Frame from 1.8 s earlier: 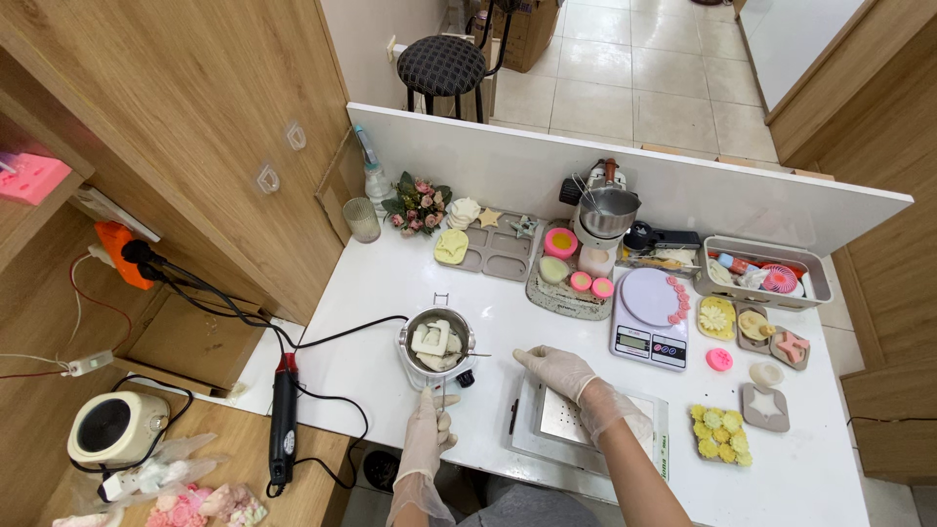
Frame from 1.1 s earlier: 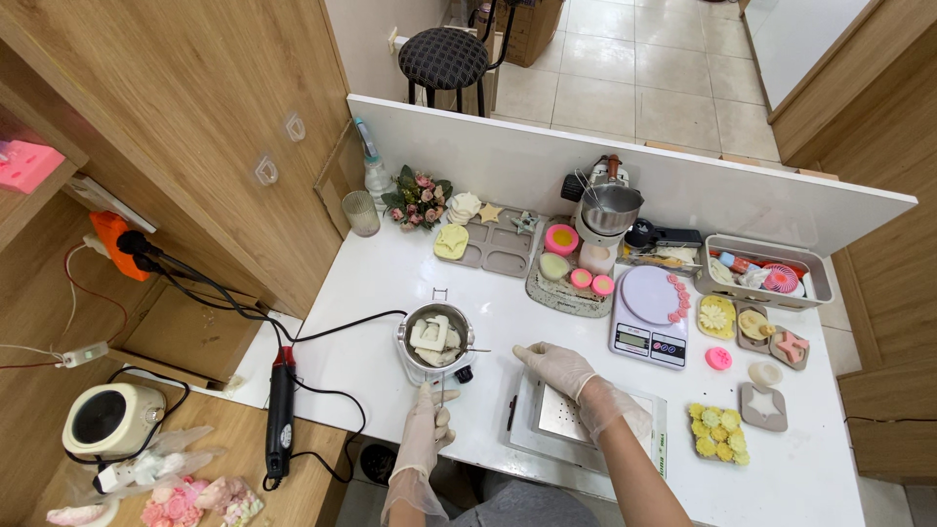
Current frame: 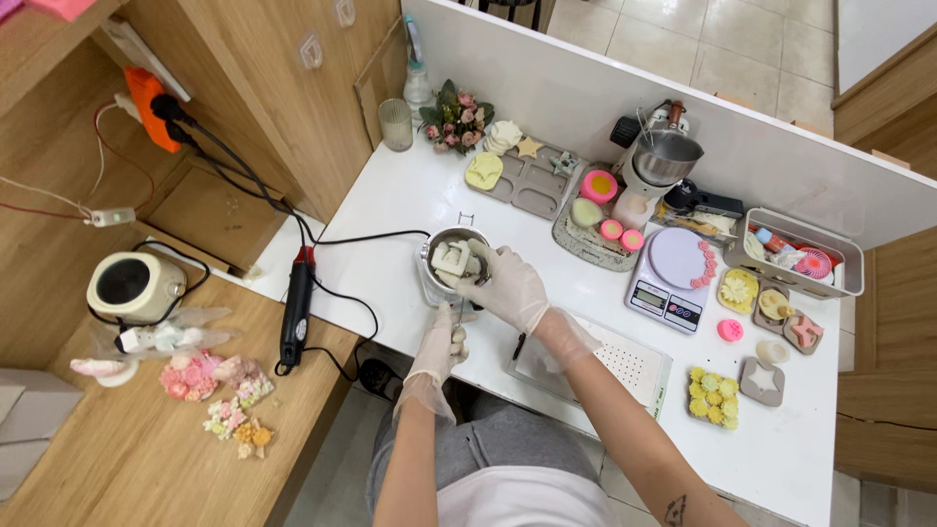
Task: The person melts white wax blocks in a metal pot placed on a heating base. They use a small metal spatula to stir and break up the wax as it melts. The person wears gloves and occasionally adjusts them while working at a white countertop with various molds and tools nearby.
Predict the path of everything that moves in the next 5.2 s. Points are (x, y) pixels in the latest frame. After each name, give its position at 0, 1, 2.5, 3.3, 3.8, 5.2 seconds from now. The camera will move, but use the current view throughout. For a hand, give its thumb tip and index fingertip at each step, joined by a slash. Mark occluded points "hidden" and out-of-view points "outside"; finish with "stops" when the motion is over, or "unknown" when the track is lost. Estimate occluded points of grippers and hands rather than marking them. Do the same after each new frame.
right hand: (459, 289)/(477, 241) (468, 250)/(475, 255) (475, 258)/(481, 263) (480, 250)/(487, 257) (481, 246)/(483, 256) (470, 253)/(474, 257)

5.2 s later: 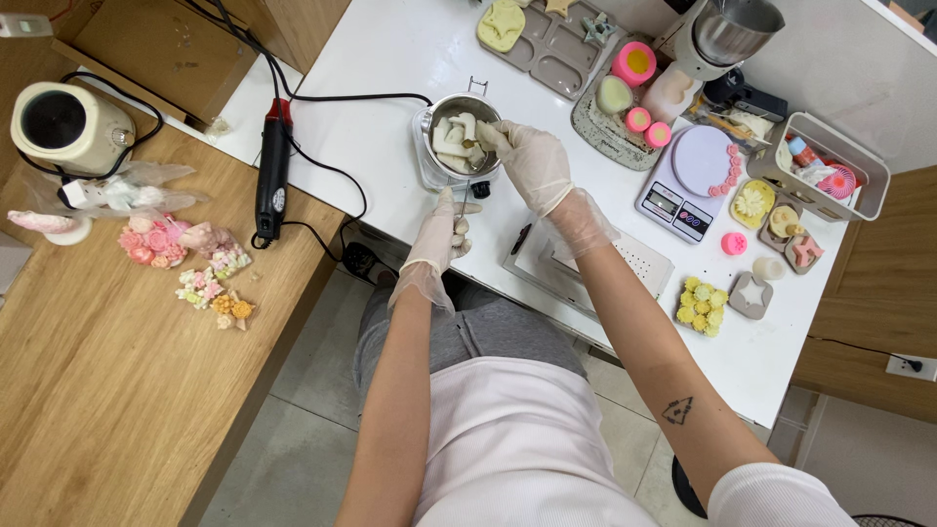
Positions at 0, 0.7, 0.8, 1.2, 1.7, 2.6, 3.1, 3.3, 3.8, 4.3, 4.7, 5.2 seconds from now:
small steel melting pot: (464, 138) (467, 140) (468, 141) (468, 138) (467, 139) (472, 138) (472, 140) (470, 141) (469, 142) (474, 146) (479, 148) (479, 155)
small gold metal spatula: (490, 145) (493, 147) (494, 145) (492, 151) (488, 152) (500, 135) (504, 131) (503, 134) (510, 137) (512, 131) (503, 135) (491, 130)
white wax blocks: (457, 139) (463, 147) (464, 148) (461, 137) (461, 138) (466, 136) (470, 135) (467, 140) (472, 140) (476, 145) stops
left hand: (446, 188)/(479, 212) (447, 189)/(481, 214) (447, 189)/(481, 214) (446, 189)/(480, 214) (446, 189)/(480, 213) (447, 187)/(479, 217) (446, 188)/(478, 218) (445, 189)/(478, 218) (444, 191)/(475, 218) (448, 194)/(479, 223) (454, 197)/(485, 226) (458, 201)/(490, 229)
right hand: (488, 129)/(490, 135) (482, 140)/(486, 146) (486, 138)/(490, 149) (485, 145)/(488, 150) (482, 152)/(493, 155) (508, 112)/(508, 127) (510, 114)/(509, 129) (508, 119)/(507, 129) (523, 116)/(518, 138) (517, 119)/(515, 131) (501, 121)/(502, 131) (486, 109)/(487, 122)

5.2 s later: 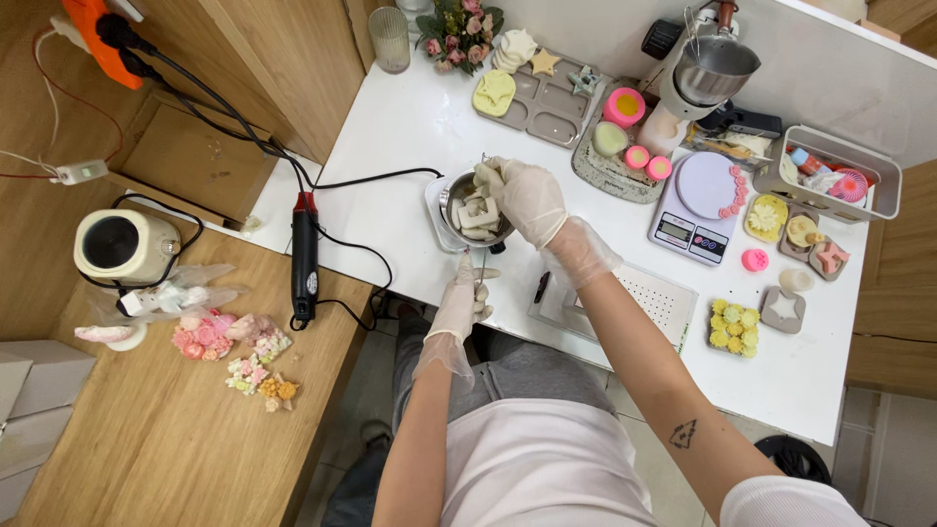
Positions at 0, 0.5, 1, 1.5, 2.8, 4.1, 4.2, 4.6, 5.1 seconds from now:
small gold metal spatula: (486, 192) (486, 200) (489, 201) (490, 198) (497, 196) (488, 208) (489, 203) (490, 210) (489, 211)
right hand: (479, 176)/(481, 184) (475, 191)/(490, 198) (479, 188)/(487, 203) (482, 186)/(490, 201) (490, 188)/(489, 200) (482, 193)/(487, 205) stops

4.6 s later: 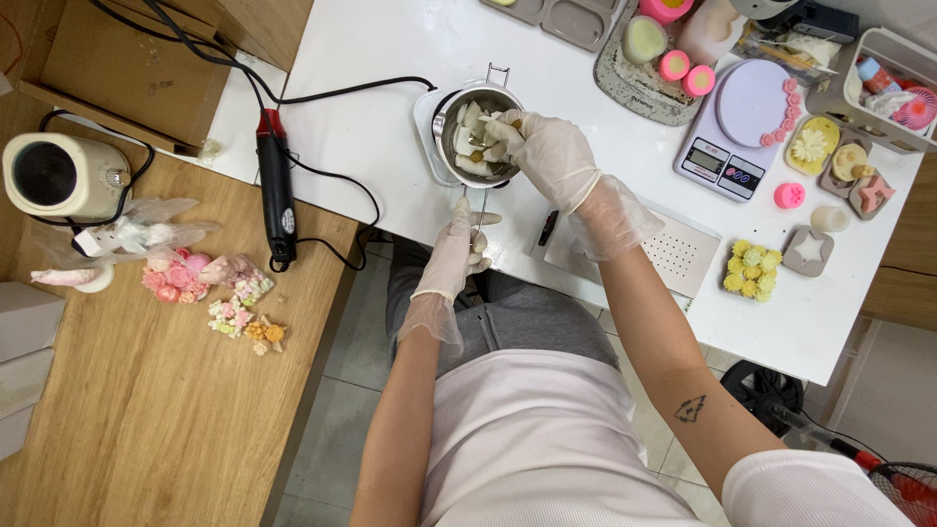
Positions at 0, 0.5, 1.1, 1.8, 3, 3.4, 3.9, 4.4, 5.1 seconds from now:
small gold metal spatula: (496, 141) (496, 141) (499, 138) (519, 125) (515, 140) (504, 146) (513, 132) (513, 132) (519, 121)
right hand: (491, 123)/(494, 135) (494, 121)/(492, 132) (497, 118)/(495, 128) (510, 123)/(507, 126) (510, 130)/(509, 133) (505, 128)/(505, 135) stops

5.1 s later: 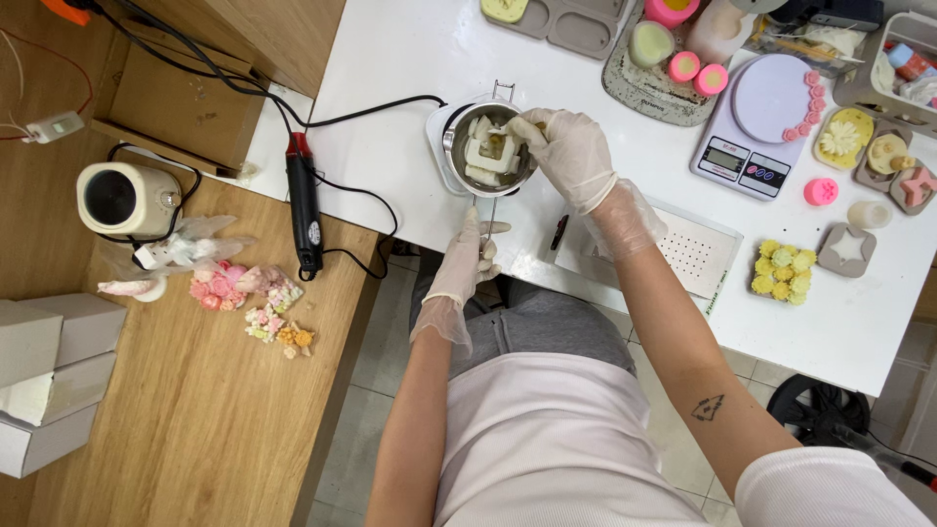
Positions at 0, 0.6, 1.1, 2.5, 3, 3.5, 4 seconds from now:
small gold metal spatula: (518, 132) (520, 124) (494, 154) (500, 128) (509, 135) (526, 127) (514, 139)
right hand: (506, 133)/(508, 140) (508, 125)/(506, 133) (487, 143)/(489, 140) (485, 123)/(481, 123) (510, 117)/(506, 122) (546, 105)/(529, 120) (515, 121)/(509, 135)

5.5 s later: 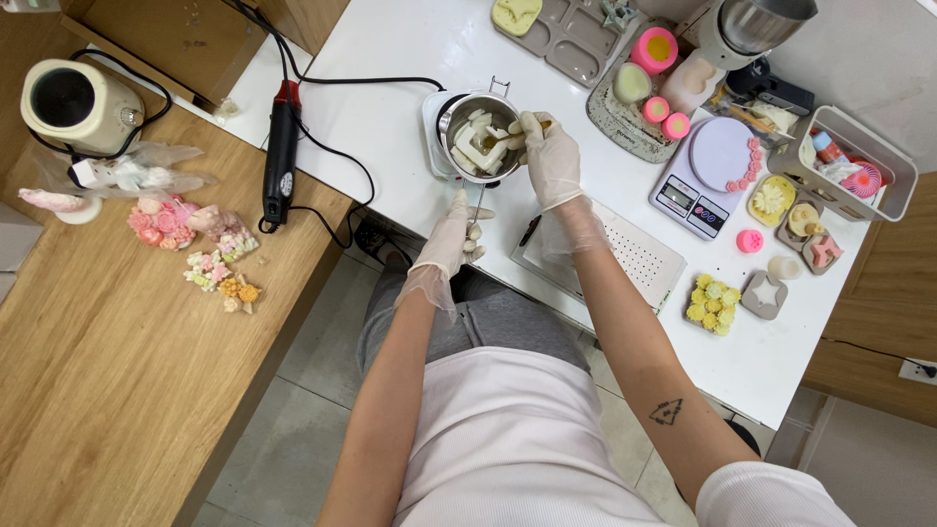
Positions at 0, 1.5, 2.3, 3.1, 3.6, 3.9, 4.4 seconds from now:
right hand: (525, 115)/(517, 125) (541, 116)/(522, 131) (543, 116)/(524, 130) (528, 118)/(517, 131) (538, 115)/(522, 130) (524, 111)/(514, 123) (557, 120)/(536, 134)

